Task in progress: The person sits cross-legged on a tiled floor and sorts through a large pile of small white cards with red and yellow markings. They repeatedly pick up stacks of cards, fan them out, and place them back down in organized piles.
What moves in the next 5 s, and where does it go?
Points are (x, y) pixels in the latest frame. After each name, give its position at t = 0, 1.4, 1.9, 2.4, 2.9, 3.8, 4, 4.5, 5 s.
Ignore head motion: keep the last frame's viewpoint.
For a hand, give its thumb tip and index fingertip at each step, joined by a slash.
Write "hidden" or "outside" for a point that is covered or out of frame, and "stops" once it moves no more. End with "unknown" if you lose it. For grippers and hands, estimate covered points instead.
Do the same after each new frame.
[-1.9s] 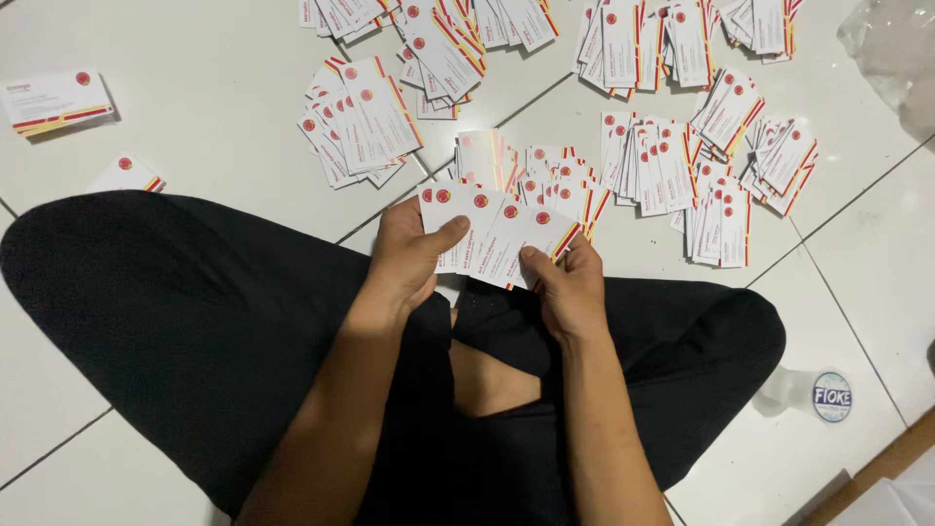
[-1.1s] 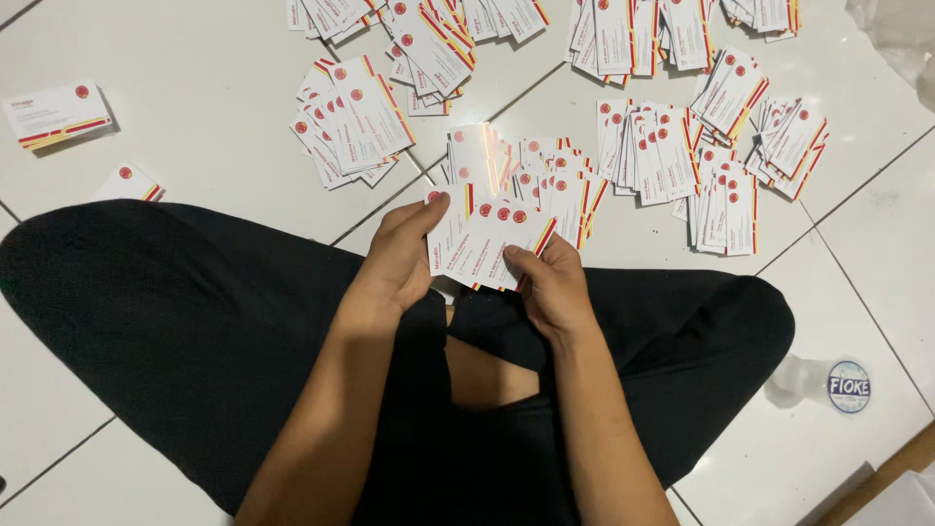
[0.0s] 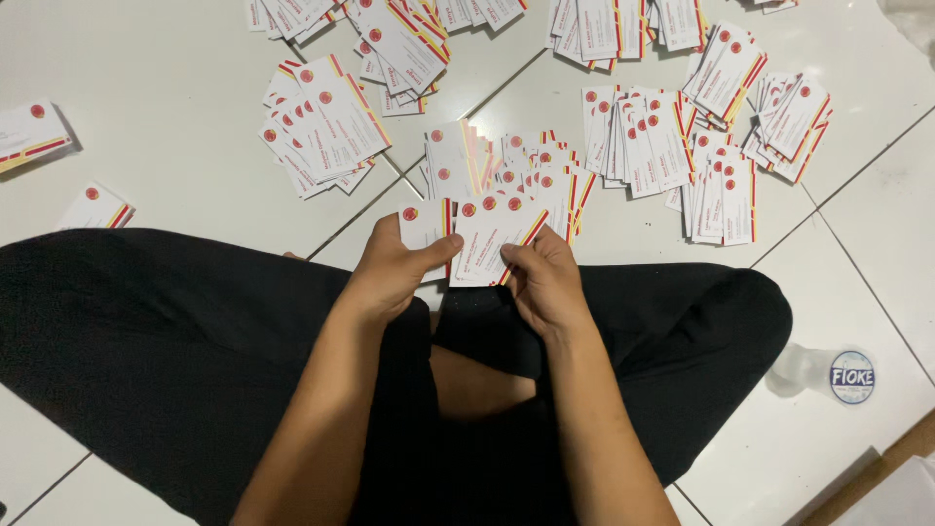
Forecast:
thick stack of white business cards: (26, 136) (26, 136) (26, 136) (22, 140) outside outside outside (376, 295) (426, 292)
thin stack of white business cards: (96, 210) (96, 210) (96, 210) (96, 210) (96, 210) (27, 138) (20, 107) (376, 282) (442, 283)
fanned bunch of white business cards: (497, 238) (614, 11) (598, 3) stops
few white business cards: (427, 237) (331, 127) (332, 112) stops
left hand: (470, 236)/(459, 218) (300, 99)/(280, 81) outside (25, 175)/(13, 145) outside outside outside (384, 283)/(407, 232) (433, 308)/(465, 235)
right hand: (501, 245)/(501, 211) (631, 10)/outside (569, 106)/(578, 85) (532, 199)/(537, 202) (142, 158)/(156, 141) (51, 185)/(57, 149) (21, 177)/(58, 108) (400, 308)/(436, 224) (423, 370)/(421, 279)

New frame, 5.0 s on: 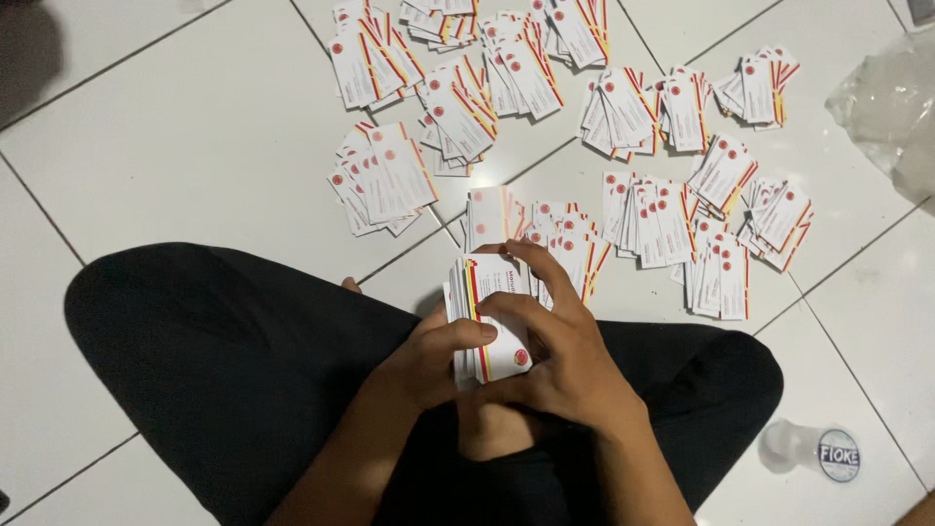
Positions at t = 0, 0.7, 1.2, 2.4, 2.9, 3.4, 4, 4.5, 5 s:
thick stack of white business cards: (482, 321) (445, 286) (436, 278) (383, 244) (412, 242) (394, 222) (405, 254) (436, 298) (431, 301)
thin stack of white business cards: (500, 314) (518, 276) (535, 271) (547, 160) (428, 89) (359, 65) stops
small bunch of red-striped business cards: hidden hidden hidden hidden hidden hidden (466, 245) (504, 295) (500, 314)
left hand: (488, 335)/(515, 279) (471, 307)/(467, 247) (452, 295)/(445, 250) (391, 253)/(407, 219) (414, 238)/(424, 218) (402, 216)/(409, 194) (424, 261)/(414, 233) (446, 309)/(446, 270) (468, 316)/(459, 272)
right hand: (473, 388)/(486, 308) (497, 273)/(493, 280) (545, 269)/(531, 269) (559, 193)/(561, 165) (452, 86)/(437, 75) (366, 36)/outside (433, 273)/(449, 253) (492, 295)/(506, 275) (470, 313)/(488, 291)

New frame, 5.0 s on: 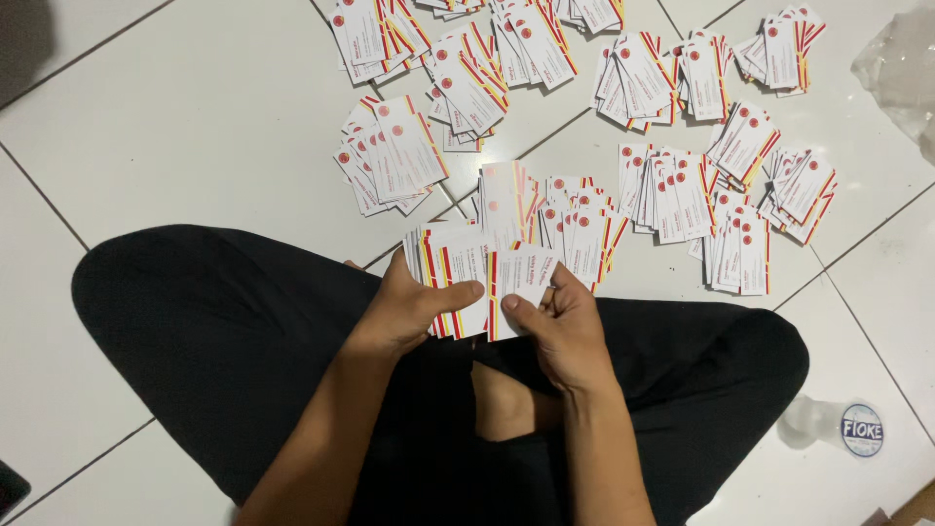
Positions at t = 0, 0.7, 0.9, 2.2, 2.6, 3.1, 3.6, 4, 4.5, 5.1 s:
thick stack of white business cards: (447, 278) (442, 271) (446, 271) (456, 277) (451, 271) (440, 253) (443, 247) (481, 289) (520, 308) (523, 306)
small bunch of red-striped business cards: (522, 289) (533, 275) (525, 273) (519, 295) (523, 308) (587, 132) (593, 98) (547, 281) (556, 301) (557, 318)
left hand: (487, 292)/(476, 247) (467, 283)/(456, 236) (465, 287)/(465, 237) (473, 286)/(468, 243) (475, 282)/(465, 227) (457, 271)/(472, 207) (459, 261)/(463, 183) (519, 303)/(504, 239) (562, 346)/(541, 274) (561, 319)/(553, 267)
right hand: (490, 288)/(507, 265) (539, 264)/(541, 260) (533, 265)/(535, 259) (526, 280)/(537, 262) (510, 284)/(513, 262) (586, 149)/(589, 126) (591, 124)/(612, 72) (554, 275)/(561, 233) (558, 314)/(571, 255) (547, 331)/(546, 293)

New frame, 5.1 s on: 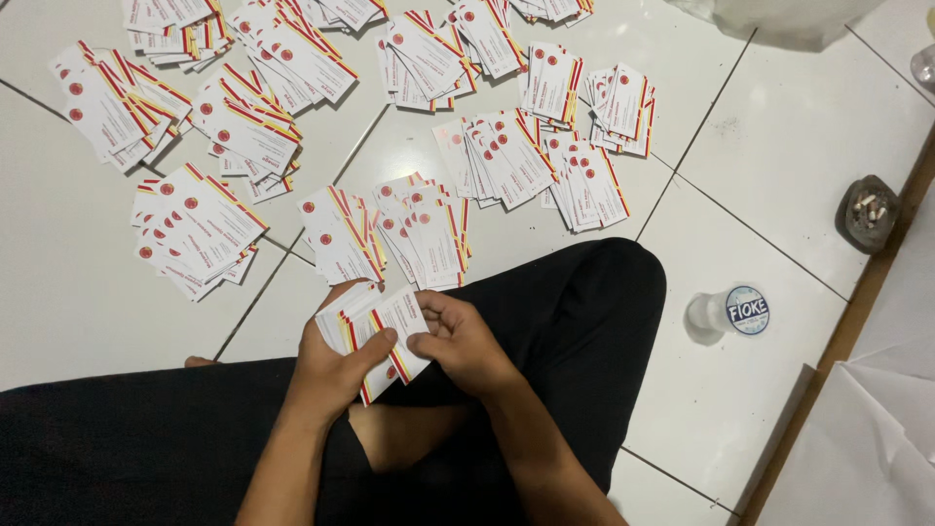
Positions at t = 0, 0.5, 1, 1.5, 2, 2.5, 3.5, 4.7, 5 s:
thick stack of white business cards: (356, 336) (332, 332) (328, 348) (278, 356) (239, 365) (277, 359) (309, 342) (338, 340) (341, 341)
small bunch of red-striped business cards: (403, 330) (374, 326) (350, 338) (288, 357) (258, 359) (327, 353) (334, 341) (392, 313) (385, 321)
left hand: (397, 333)/(379, 283) (369, 331)/(350, 290) (371, 342)/(342, 300) (304, 342)/(302, 301) (247, 359)/(245, 292) (322, 381)/(305, 315) (355, 352)/(332, 296) (364, 325)/(356, 292) (376, 333)/(364, 293)
right hand: (403, 345)/(390, 308) (368, 368)/(385, 329) (377, 373)/(385, 337) (390, 390)/(393, 336) (416, 314)/(421, 317) (400, 359)/(390, 335) (362, 382)/(375, 362) (427, 335)/(417, 319) (421, 322)/(412, 322)

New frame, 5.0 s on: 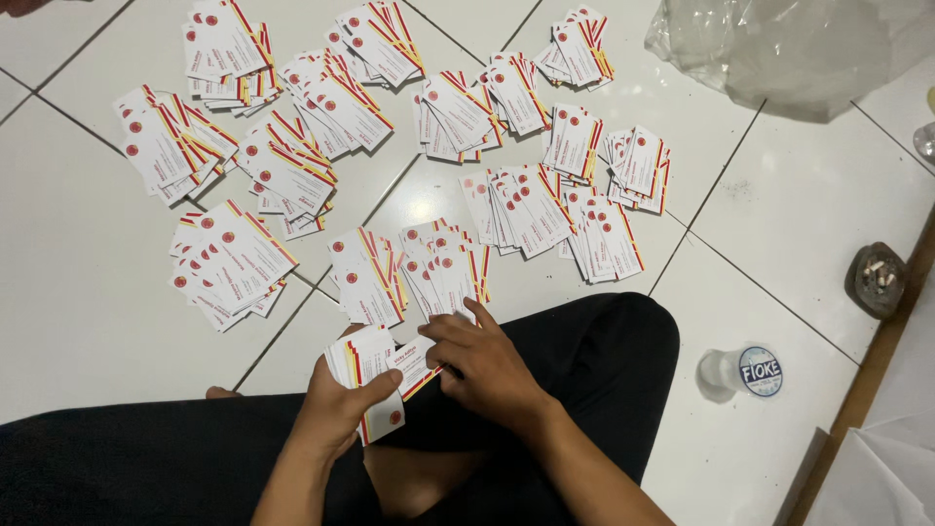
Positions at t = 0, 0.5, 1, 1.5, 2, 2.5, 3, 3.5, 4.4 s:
thick stack of white business cards: (367, 380) (349, 363) (405, 373) (375, 360) (309, 310) (204, 256) (203, 240) (225, 265) (241, 382)
small bunch of red-striped business cards: (415, 365) (401, 332) (435, 325) (448, 311) (475, 280) (288, 87) (232, 42) stops
small bunch of red-striped business cards: hidden hidden hidden hidden hidden hidden hidden (263, 228) (317, 376)
left hand: (401, 373)/(391, 333) (374, 353)/(356, 323) (415, 391)/(415, 344) (398, 381)/(392, 325) (329, 315)/(330, 237) (199, 249)/(213, 188) (208, 234)/(203, 204) (226, 259)/(217, 232) (270, 390)/(245, 314)
right hand: (444, 365)/(437, 365) (415, 363)/(422, 342) (429, 343)/(427, 347) (432, 317)/(429, 310) (447, 286)/(450, 277) (223, 90)/(242, 83) (167, 23)/(199, 35) (240, 233)/(252, 224) (298, 389)/(315, 344)

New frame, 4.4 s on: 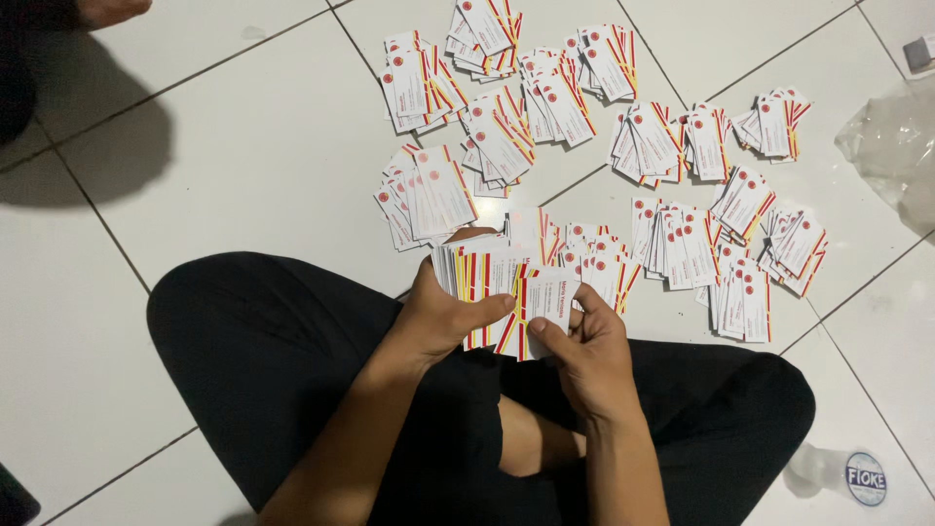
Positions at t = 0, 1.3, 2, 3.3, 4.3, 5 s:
thick stack of white business cards: (479, 292) (454, 288) (483, 259) (546, 353) (614, 278) (556, 309)
small bunch of red-striped business cards: (541, 311) (620, 211) (559, 231) (647, 352) (763, 197) (771, 199)
left hand: (509, 307)/(494, 240) (484, 286)/(469, 259) (517, 278)/(499, 244) (574, 347)/(568, 323) (634, 275)/(616, 258) (589, 298)/(566, 271)
right hand: (524, 316)/(543, 285) (621, 235)/(631, 223) (568, 255)/(559, 231) (595, 406)/(616, 352) (738, 215)/(756, 215) (580, 322)/(587, 309)

